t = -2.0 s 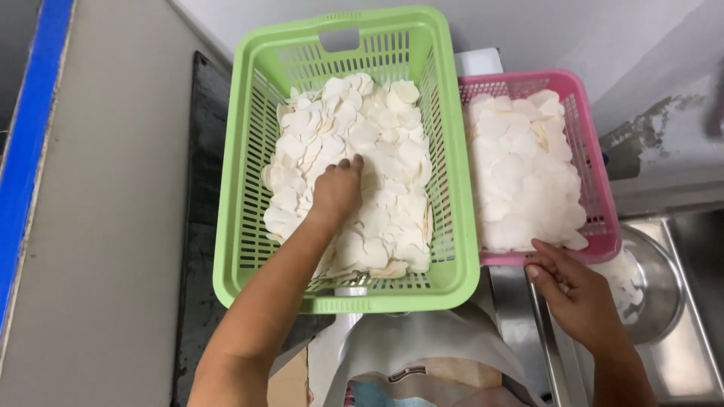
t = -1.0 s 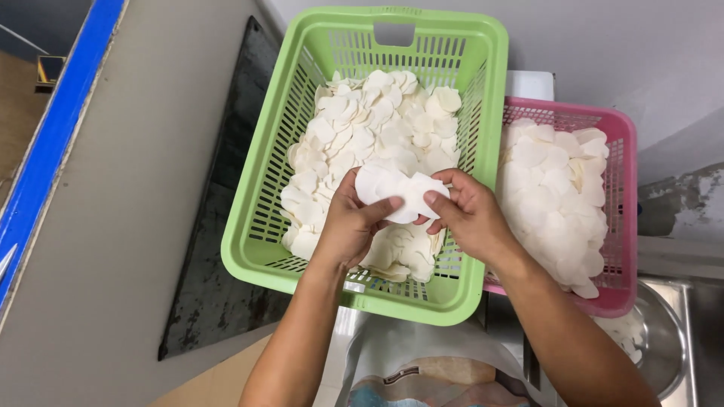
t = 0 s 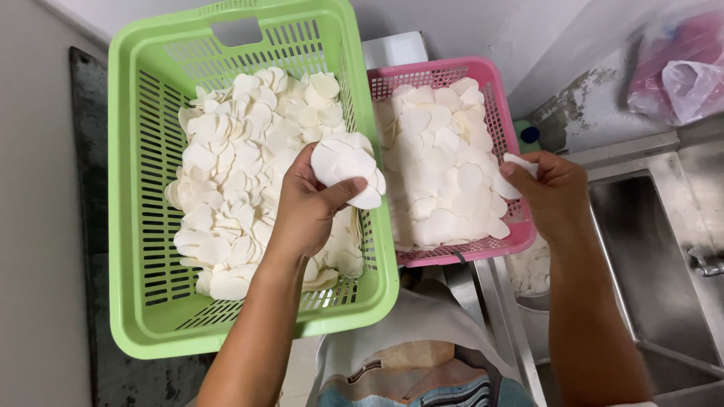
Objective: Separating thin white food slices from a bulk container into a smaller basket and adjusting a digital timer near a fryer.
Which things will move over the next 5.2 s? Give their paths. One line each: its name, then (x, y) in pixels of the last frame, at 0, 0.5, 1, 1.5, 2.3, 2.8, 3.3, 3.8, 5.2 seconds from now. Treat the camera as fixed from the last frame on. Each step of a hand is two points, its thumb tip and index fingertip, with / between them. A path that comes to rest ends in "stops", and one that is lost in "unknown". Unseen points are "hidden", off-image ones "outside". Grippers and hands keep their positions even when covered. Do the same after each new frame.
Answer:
stack of thin white slices: (346, 170) (338, 169) (361, 170) (373, 173) (398, 183) (391, 183) (391, 173) (394, 179) (399, 198)
single thin white slice: (515, 174) (510, 154) hidden hidden hidden hidden hidden hidden hidden
left hand: (365, 179)/(347, 146) (357, 174)/(339, 145) (382, 187)/(363, 151) (390, 182)/(369, 157) (410, 183)/(396, 166) (415, 192)/(397, 171) (404, 181)/(402, 173) (404, 184)/(406, 177) (414, 201)/(421, 197)
right hand: (502, 166)/(508, 163) (500, 152)/(484, 151) (429, 185)/(421, 185) (386, 208)/(390, 186) (420, 189)/(418, 187) (461, 167)/(472, 167) (440, 182)/(449, 163) (447, 179)/(456, 166) (459, 199)/(472, 176)

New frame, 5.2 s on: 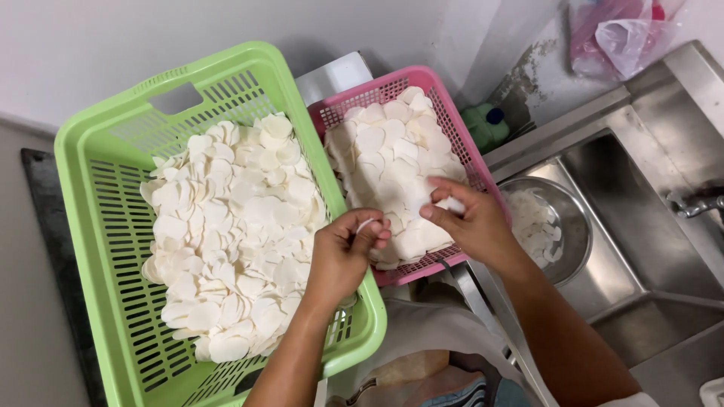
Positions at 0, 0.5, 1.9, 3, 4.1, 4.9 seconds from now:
stack of thin white slices: (366, 225) (435, 233) hidden hidden hidden hidden
stack of thin white slices: hidden hidden (272, 311) (261, 306) (283, 225) (281, 231)
left hand: (381, 225)/(387, 219) (475, 243)/(467, 222) (201, 346)/(201, 332) (208, 347)/(202, 324) (284, 226)/(271, 222) (287, 229)/(275, 219)
right hand: (427, 210)/(434, 184) (458, 215)/(440, 225) (286, 308)/(272, 283) (282, 300)/(267, 286) (295, 239)/(298, 202) (322, 240)/(314, 214)

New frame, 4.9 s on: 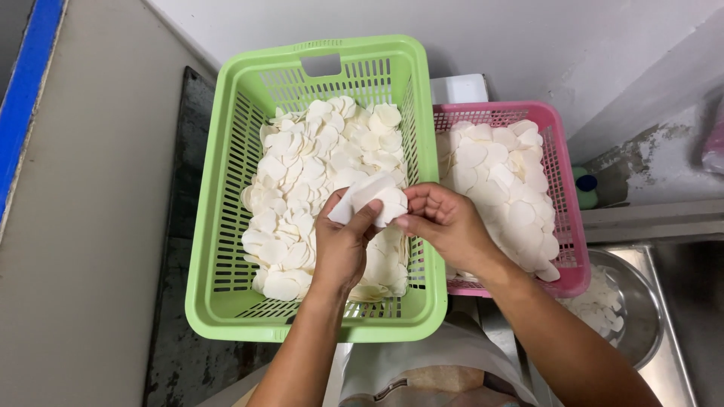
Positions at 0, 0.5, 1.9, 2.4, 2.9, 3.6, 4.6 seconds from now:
stack of thin white slices: (372, 200) (440, 198) (447, 187) (463, 199) (464, 204) (463, 204) (475, 207)
left hand: (381, 200)/(370, 189) (450, 207)/(436, 180) (457, 186)/(448, 175) (471, 203)/(461, 185) (475, 202)/(474, 189) (473, 202)/(470, 188) (487, 209)/(485, 204)
right hand: (401, 223)/(402, 198) (590, 268)/(583, 259) (517, 194)/(514, 194) (504, 202)/(511, 190) (518, 196)/(515, 190) (516, 198)/(517, 181) (482, 229)/(496, 203)

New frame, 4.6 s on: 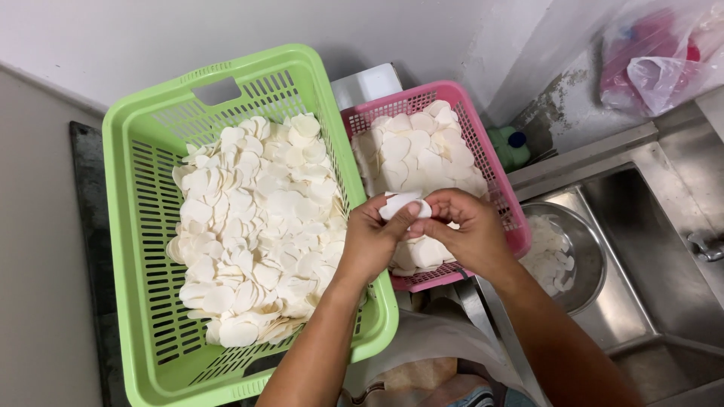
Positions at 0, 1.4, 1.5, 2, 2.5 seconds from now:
stack of thin white slices: (405, 206) (432, 214) (429, 212) (434, 216) hidden
left hand: (416, 205)/(415, 200) (426, 219)/(424, 211) (424, 216)/(424, 208) (422, 214)/(429, 206) (428, 218)/(425, 201)
right hand: (417, 224)/(425, 196) (494, 196)/(500, 194) (492, 201)/(501, 198) (514, 204)/(524, 196) (582, 239)/(582, 236)

